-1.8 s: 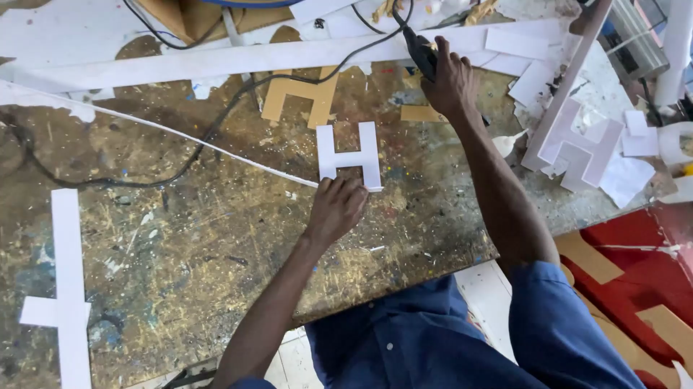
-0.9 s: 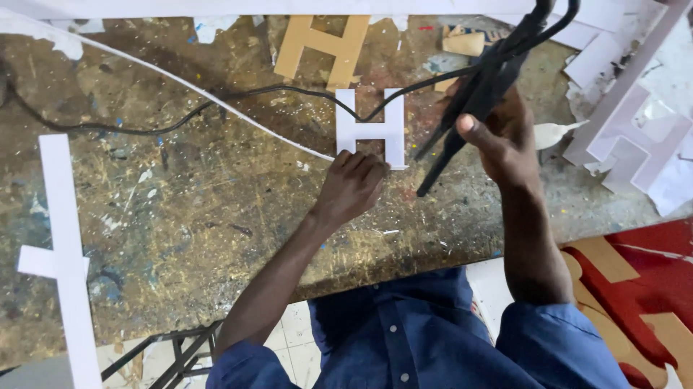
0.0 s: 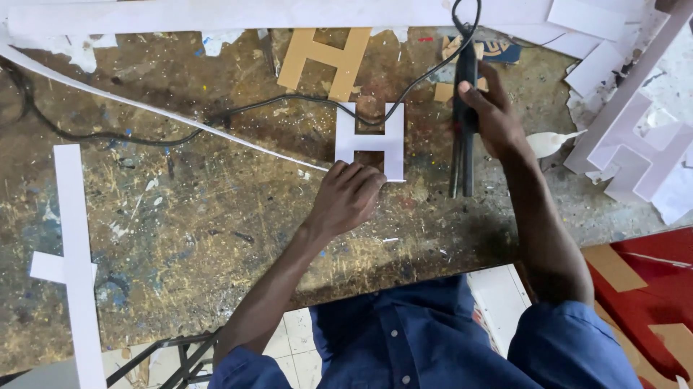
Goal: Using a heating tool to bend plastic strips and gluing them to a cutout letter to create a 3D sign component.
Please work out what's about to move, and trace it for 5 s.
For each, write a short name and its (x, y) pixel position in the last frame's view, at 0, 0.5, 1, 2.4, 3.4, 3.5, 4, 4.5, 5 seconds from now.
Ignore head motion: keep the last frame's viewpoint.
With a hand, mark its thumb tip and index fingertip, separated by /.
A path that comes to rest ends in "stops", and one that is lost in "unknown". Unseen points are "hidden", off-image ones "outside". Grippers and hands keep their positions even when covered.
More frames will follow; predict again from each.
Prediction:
black corded flat iron: (466, 110) (455, 122) (459, 121) (505, 247) (487, 220) (488, 222) (493, 222) stops
long thin white plastic strip: (200, 125) (202, 126) (211, 128) (193, 139) (227, 149) (228, 150) (232, 149) stops
left hand: (375, 184)/(381, 179) (375, 186)/(381, 179) (375, 185)/(382, 179) (374, 163)/(385, 154) (370, 193)/(381, 186) (369, 196)/(381, 185) (372, 192)/(381, 185) (373, 197)/(382, 185) (375, 208)/(383, 185)
right hand: (465, 87)/(466, 64) (450, 97)/(460, 65) (451, 95)/(462, 61) (495, 260)/(496, 228) (469, 240)/(486, 201) (475, 243)/(486, 202) (475, 242)/(492, 203) (479, 242)/(490, 200) (473, 238)/(491, 199)

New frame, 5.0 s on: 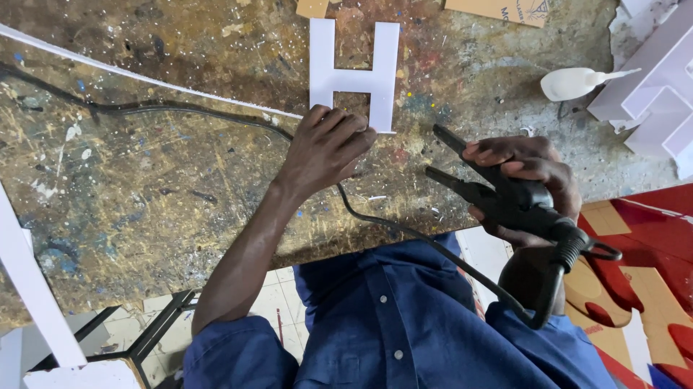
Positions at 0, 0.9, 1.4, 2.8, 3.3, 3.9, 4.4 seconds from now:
black corded flat iron: (509, 201) (517, 202) (524, 184) (413, 140) (414, 134) (410, 132) (403, 142)
long thin white plastic strip: (171, 86) (165, 86) (165, 86) (117, 67) (132, 64) (128, 64) (129, 73)
left hand: (360, 159)/(370, 135) (359, 142)/(365, 137) (360, 146)/(366, 135) (360, 140)/(373, 130) (362, 128)/(369, 120) (360, 134)/(366, 120) (358, 140)/(368, 129)
right hand: (479, 215)/(512, 173) (463, 204)/(506, 173) (460, 196)/(489, 145) (375, 167)/(404, 98) (374, 167)/(404, 94) (370, 161)/(399, 93) (362, 169)/(391, 102)

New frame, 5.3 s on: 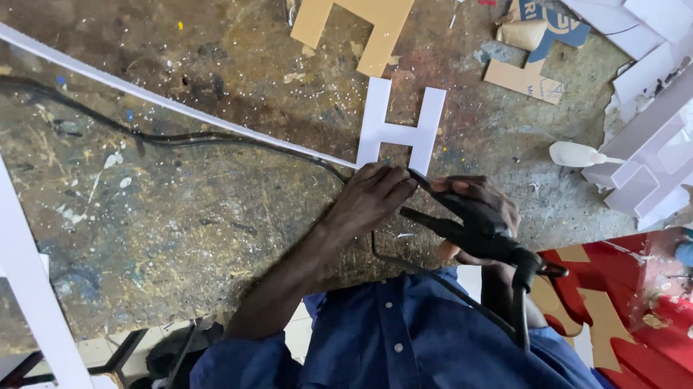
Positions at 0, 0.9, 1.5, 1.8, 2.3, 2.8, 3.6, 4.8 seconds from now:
black corded flat iron: (474, 230) (471, 231) (472, 232) (473, 234) (483, 231) (491, 215) (478, 222) (467, 200)
long thin white plastic strip: (179, 108) (182, 101) (185, 97) (187, 94) (195, 99) (209, 93) (197, 92) (211, 115)
left hand: (401, 191)/(412, 186) (393, 186)/(410, 189) (396, 187)/(405, 193) (398, 184)/(404, 193) (405, 190)/(404, 194) (410, 183)/(414, 182) (410, 187)/(410, 187) (417, 185)/(408, 191)
right hand: (436, 257)/(454, 187) (436, 253)/(453, 190) (434, 255)/(453, 193) (431, 254)/(452, 193) (440, 231)/(470, 186) (460, 243)/(481, 178) (436, 237)/(457, 182) (440, 220)/(440, 206)

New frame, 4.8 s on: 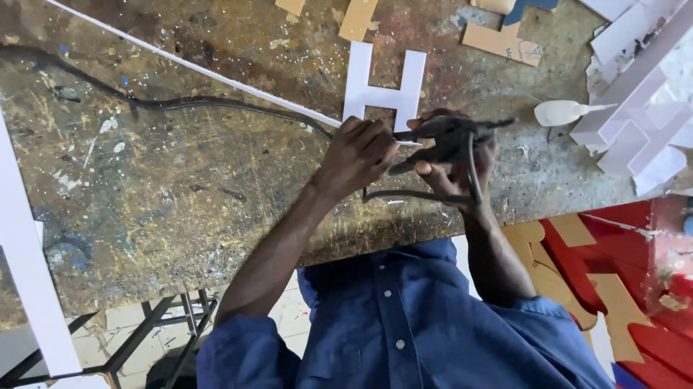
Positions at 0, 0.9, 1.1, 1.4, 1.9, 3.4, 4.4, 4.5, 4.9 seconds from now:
black corded flat iron: (444, 140) (436, 133) (437, 132) (438, 132) (437, 135) (497, 163) (453, 194) stops
long thin white plastic strip: (195, 67) (212, 78) (216, 78) (223, 80) (226, 80) (213, 76) (199, 74) stops
left hand: (399, 140)/(390, 148) (395, 146)/(391, 139) (392, 146)/(390, 144) (395, 142)/(394, 146) (396, 140)/(393, 146) (380, 140)/(390, 145) (368, 145)/(394, 133) (356, 140)/(384, 128) (318, 124)/(363, 110)
right hand: (418, 161)/(420, 153) (424, 176)/(419, 139) (423, 175)/(416, 139) (417, 172)/(421, 130) (420, 173)/(426, 135) (459, 205)/(456, 150) (415, 151)/(408, 146) stops

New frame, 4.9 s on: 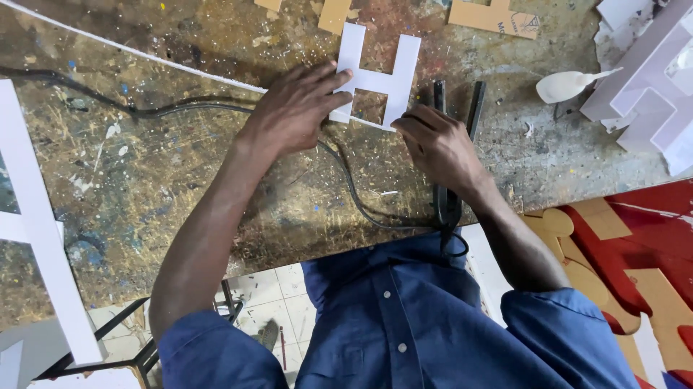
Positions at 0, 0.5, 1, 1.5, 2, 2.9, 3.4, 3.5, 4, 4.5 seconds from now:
long thin white plastic strip: (182, 68) (183, 95) (187, 90) (201, 74) (188, 101) (181, 111) (185, 94) (188, 89) (205, 89) (216, 78)
flat white letter H cutout: (375, 81) (351, 104) (348, 119) (348, 112) (336, 129) (324, 164) (340, 128) (339, 124) (340, 119) (341, 115)
left hand: (305, 114)/(349, 96) (314, 143)/(326, 134) (331, 136)/(357, 132) (335, 128)/(366, 120) (340, 144)/(357, 135) (331, 171)/(346, 116) (327, 123)/(346, 76) (341, 118)/(356, 80) (348, 124)/(363, 114) (359, 119)/(360, 115)
right hand: (406, 130)/(395, 126) (405, 132)/(398, 132) (413, 134)/(401, 137) (410, 135)/(400, 138) (406, 138)/(394, 141) (405, 133)/(385, 137) (416, 117)/(392, 114) (419, 104)/(393, 103) (403, 102)/(389, 101) (409, 106)/(389, 102)

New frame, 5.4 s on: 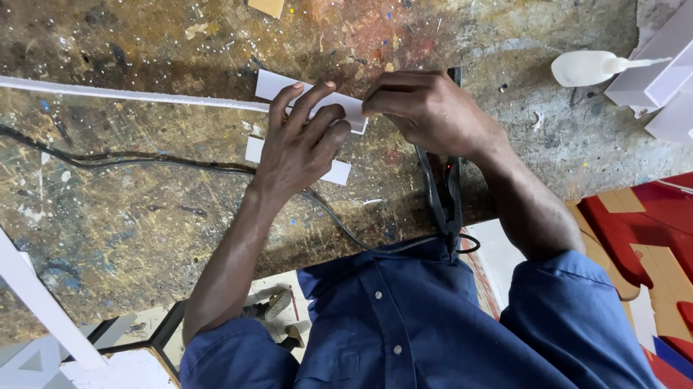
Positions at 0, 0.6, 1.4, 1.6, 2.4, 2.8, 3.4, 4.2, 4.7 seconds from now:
long thin white plastic strip: (132, 95) (132, 93) (141, 91) (142, 92) (156, 89) (153, 87) (143, 78) (146, 69) (152, 71)
left hand: (334, 121)/(342, 128) (336, 120)/(342, 126) (344, 121)/(345, 130) (344, 120)/(345, 130) (344, 120)/(345, 133) (351, 121)/(340, 135) (346, 121)/(350, 125) (336, 122)/(348, 123) (331, 106)/(343, 110)
right hand: (380, 107)/(366, 111) (391, 107)/(363, 110) (386, 106)/(363, 110) (391, 104)/(364, 110) (394, 104)/(363, 108) (378, 108)/(362, 109) (364, 112)/(365, 120) (362, 111)/(360, 116) (369, 100)/(362, 101)

